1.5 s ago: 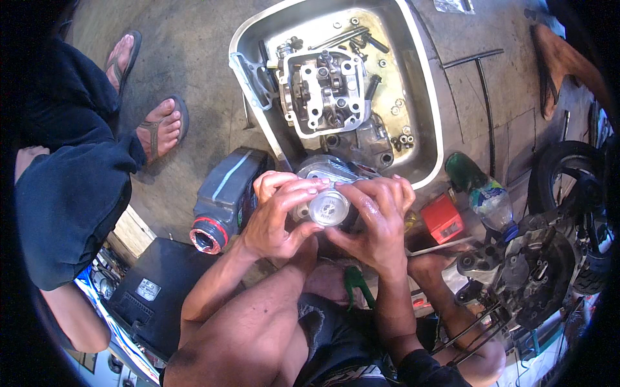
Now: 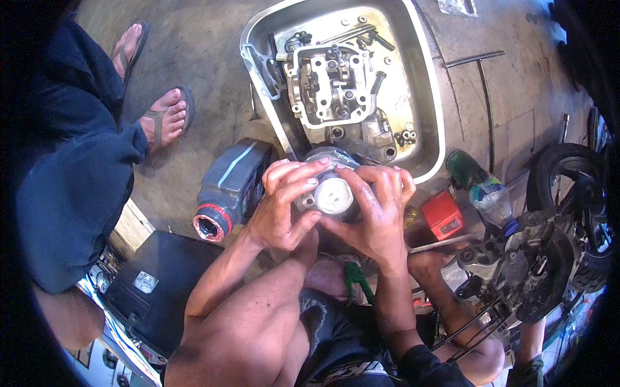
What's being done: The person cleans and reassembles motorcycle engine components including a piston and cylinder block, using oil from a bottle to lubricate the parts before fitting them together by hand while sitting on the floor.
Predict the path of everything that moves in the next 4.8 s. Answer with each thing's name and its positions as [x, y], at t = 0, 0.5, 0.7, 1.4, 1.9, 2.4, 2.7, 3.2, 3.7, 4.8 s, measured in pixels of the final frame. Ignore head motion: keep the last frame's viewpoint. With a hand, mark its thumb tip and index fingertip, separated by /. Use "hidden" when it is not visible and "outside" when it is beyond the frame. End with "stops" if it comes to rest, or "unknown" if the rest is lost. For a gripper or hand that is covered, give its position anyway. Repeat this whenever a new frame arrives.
silver metal piston: [333, 194] [341, 205] [415, 217] [361, 229] [350, 226] [423, 180] [371, 193] [331, 187] [320, 182] [321, 191]
left hand: [318, 212]/[313, 180] [316, 210]/[326, 175] [316, 208]/[322, 171] [372, 252]/[370, 213] [363, 248]/[354, 224] [312, 153]/[327, 142] [340, 205]/[345, 166] [318, 185]/[324, 157] [293, 173]/[321, 152] [331, 206]/[307, 167]
right hand: [328, 213]/[342, 171] [327, 217]/[346, 176] [376, 248]/[439, 175] [370, 240]/[370, 186] [368, 237]/[367, 193] [432, 190]/[433, 160] [357, 205]/[392, 171] [358, 209]/[375, 199] [337, 223]/[370, 171] [411, 177]/[426, 165]

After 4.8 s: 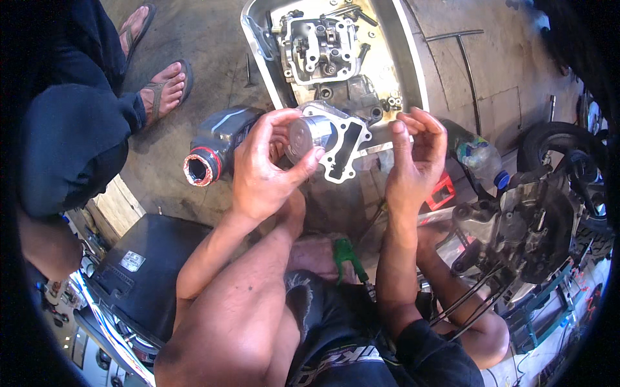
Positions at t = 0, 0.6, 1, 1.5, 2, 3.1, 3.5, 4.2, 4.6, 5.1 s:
silver metal piston: [309, 136] [316, 140] [318, 140] [321, 140] [322, 139] [321, 139] [322, 140] [322, 144] [268, 119] [283, 133]
left hand: [318, 151]/[296, 114] [331, 150]/[311, 120] [333, 152]/[315, 121] [337, 150]/[318, 119] [335, 156]/[317, 113] [326, 160]/[312, 117] [325, 160]/[312, 119] [334, 159]/[316, 114] [253, 119]/[258, 95] [275, 137]/[272, 111]
right hand: [395, 124]/[409, 113] [380, 131]/[393, 113] [380, 132]/[394, 113] [377, 131]/[391, 112] [352, 157]/[361, 116] [323, 161]/[332, 117] [320, 160]/[331, 117] [323, 158]/[338, 122] [434, 150]/[432, 150] [444, 121]/[457, 140]

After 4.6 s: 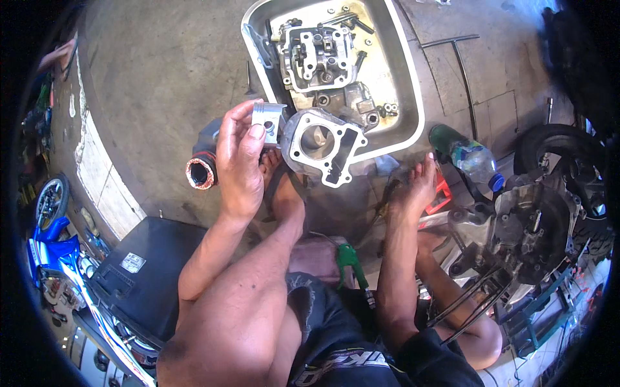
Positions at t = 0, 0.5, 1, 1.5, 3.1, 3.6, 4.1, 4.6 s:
silver metal piston: [267, 124] [282, 137] [272, 139] [290, 129] [309, 134] [319, 145] [322, 143] [324, 141]
clear plastic bottle with blue cap: [468, 157] [470, 156] [422, 197] [323, 250] [336, 306] [348, 297] stops
left hand: [253, 124]/[258, 101] [274, 141]/[271, 116] [260, 144]/[264, 117] [292, 149]/[274, 113] [306, 156]/[291, 114] [315, 169]/[314, 129] [317, 170]/[316, 131] [323, 167]/[315, 124]
right hand: [431, 154]/[429, 154] [440, 125]/[454, 144] [402, 194]/[441, 178] [338, 261]/[373, 225] [342, 325]/[356, 287] [352, 323]/[356, 285] [356, 322]/[358, 281] [354, 323]/[358, 280]

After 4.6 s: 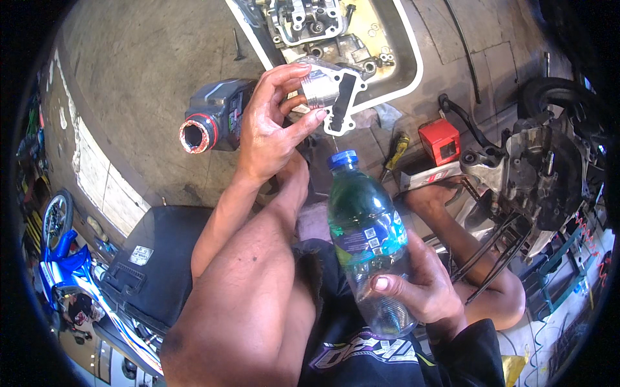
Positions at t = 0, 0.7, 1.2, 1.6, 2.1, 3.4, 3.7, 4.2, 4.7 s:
silver metal piston: [320, 89] [319, 94] [320, 94] [316, 97] [320, 97] [271, 79] [273, 81] [268, 81] [267, 82]
clear plastic bottle with blue cap: [369, 241] [362, 246] [364, 245] [367, 246] [373, 244] [367, 233] [365, 233] [358, 235] [358, 235]
left hand: [322, 116]/[309, 73] [318, 119]/[308, 77] [316, 123]/[309, 80] [313, 118]/[315, 82] [330, 126]/[313, 67] [291, 94]/[263, 56] [294, 97]/[264, 58] [288, 99]/[261, 58] [288, 98]/[260, 58]
right hand: [376, 281]/[373, 234] [367, 286]/[367, 240] [368, 287]/[368, 239] [373, 286]/[371, 240] [380, 284]/[375, 235] [373, 258]/[370, 231] [371, 258]/[369, 226] [365, 264]/[365, 231] [363, 266]/[364, 231]

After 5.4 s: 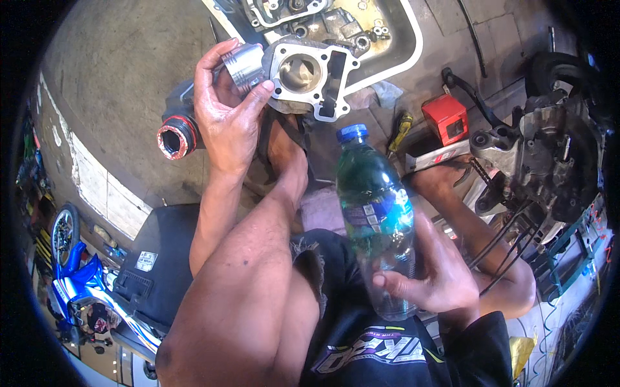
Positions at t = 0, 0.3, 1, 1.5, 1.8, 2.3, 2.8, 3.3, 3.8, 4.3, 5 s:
silver metal piston: [246, 68] [237, 67] [227, 77] [243, 73] [252, 76] [250, 77] [248, 80] [235, 75] [228, 75] [230, 71] [225, 84]
clear plastic bottle with blue cap: [378, 221] [371, 224] [509, 53] outside outside [126, 21] outside [411, 3] [415, 21] [413, 22] [424, 26]
left hand: [270, 83]/[235, 44] [274, 78]/[225, 36] [254, 86]/[212, 53] [273, 83]/[231, 50] [282, 86]/[240, 54] [280, 89]/[237, 55] [276, 91]/[230, 59] [263, 83]/[217, 53] [251, 78]/[208, 52] [251, 75]/[214, 48] [248, 88]/[207, 59]
right hand: [376, 282]/[395, 205] [393, 314]/[414, 233] unknown

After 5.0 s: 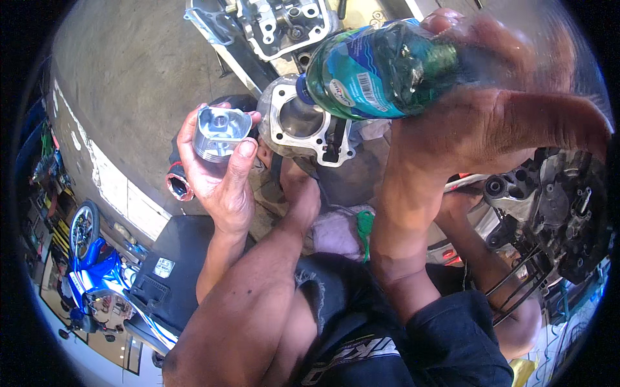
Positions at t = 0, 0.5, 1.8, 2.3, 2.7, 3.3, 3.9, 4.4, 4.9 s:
silver metal piston: [222, 134] [222, 141] [229, 137] stops
clear plastic bottle with blue cap: [436, 68] [453, 80] [468, 104] [458, 115] [448, 122] [431, 114] [418, 101] [420, 73] [437, 62]
left hand: [243, 142]/[203, 105] [249, 151]/[202, 116] [258, 148]/[210, 110] [262, 147]/[218, 108] [262, 144]/[217, 107] [262, 142]/[217, 104] [255, 138]/[215, 102] stops

